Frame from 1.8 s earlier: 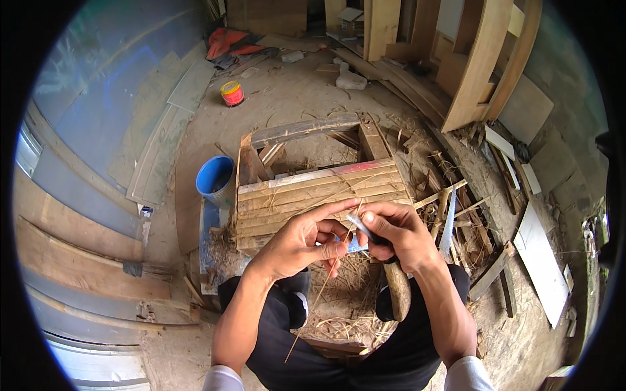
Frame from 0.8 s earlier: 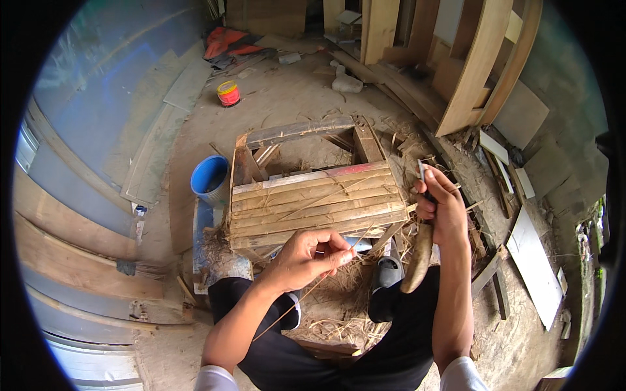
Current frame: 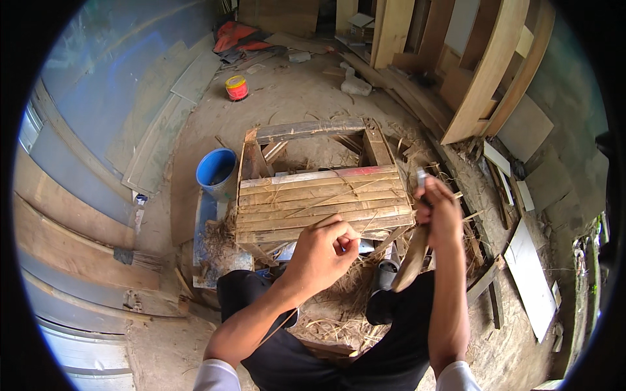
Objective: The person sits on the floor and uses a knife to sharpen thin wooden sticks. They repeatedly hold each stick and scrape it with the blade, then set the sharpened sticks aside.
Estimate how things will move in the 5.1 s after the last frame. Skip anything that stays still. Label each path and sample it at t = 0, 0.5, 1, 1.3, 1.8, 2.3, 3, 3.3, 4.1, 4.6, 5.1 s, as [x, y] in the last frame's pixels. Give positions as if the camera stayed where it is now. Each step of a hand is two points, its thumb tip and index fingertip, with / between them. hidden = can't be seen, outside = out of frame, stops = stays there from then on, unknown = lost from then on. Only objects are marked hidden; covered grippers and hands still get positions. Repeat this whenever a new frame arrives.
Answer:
knife with curved wooden handle: [421, 232] [399, 251] [405, 254] [398, 261] [432, 237] [428, 228] [389, 260] [389, 257] [451, 231] [393, 252] [429, 246]
thin wooden stick: [318, 278] [343, 241] [361, 225] [365, 227] [346, 219] [391, 199] [388, 188] [390, 185] [363, 187] [388, 191] [390, 214]
left hand: [357, 239]/[355, 236] [353, 234]/[351, 231] [355, 236]/[349, 239] [360, 240]/[353, 240] [342, 231]/[339, 232] [345, 234]/[342, 232] [350, 232]/[346, 236] [347, 239]/[343, 241] [314, 237]/[310, 240] [342, 232]/[338, 233] [324, 255]/[321, 258]
right hand: [421, 181]/[413, 192] [393, 198]/[384, 198] [395, 199]/[390, 216] [392, 204]/[388, 221] [436, 189]/[425, 184] [432, 178]/[423, 182] [373, 212]/[362, 220] [380, 207]/[376, 222] [461, 185]/[451, 183] [384, 199]/[378, 218] [434, 190]/[423, 192]

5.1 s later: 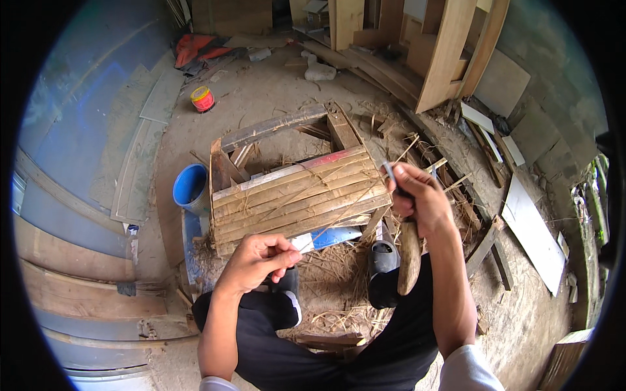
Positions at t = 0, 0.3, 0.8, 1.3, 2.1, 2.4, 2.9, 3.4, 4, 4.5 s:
knife with curved wooden handle: [408, 227] [427, 209] [357, 246] [356, 247] [400, 215] [401, 208] [366, 243] [379, 234] [373, 243] [370, 245]
thin wooden stick: [359, 200] [350, 204] [272, 179] [236, 208] [314, 241] [312, 239] [311, 230] [311, 239] stops
left hand: [297, 255]/[295, 258] [282, 261]/[282, 264] [288, 199]/[287, 193] [315, 205]/[311, 198] [289, 225]/[307, 225] [312, 239]/[321, 240] [317, 236]/[320, 230] [314, 240]/[317, 229] [316, 241]/[322, 234] [312, 234]/[324, 238]
right hand: [402, 165]/[391, 170] [432, 154]/[424, 160] [340, 193]/[327, 191] [341, 192]/[326, 194] [377, 184]/[370, 195] [376, 169]/[367, 168] [339, 198]/[328, 206] [355, 183]/[354, 202] [349, 195]/[349, 213] [339, 203]/[326, 201]

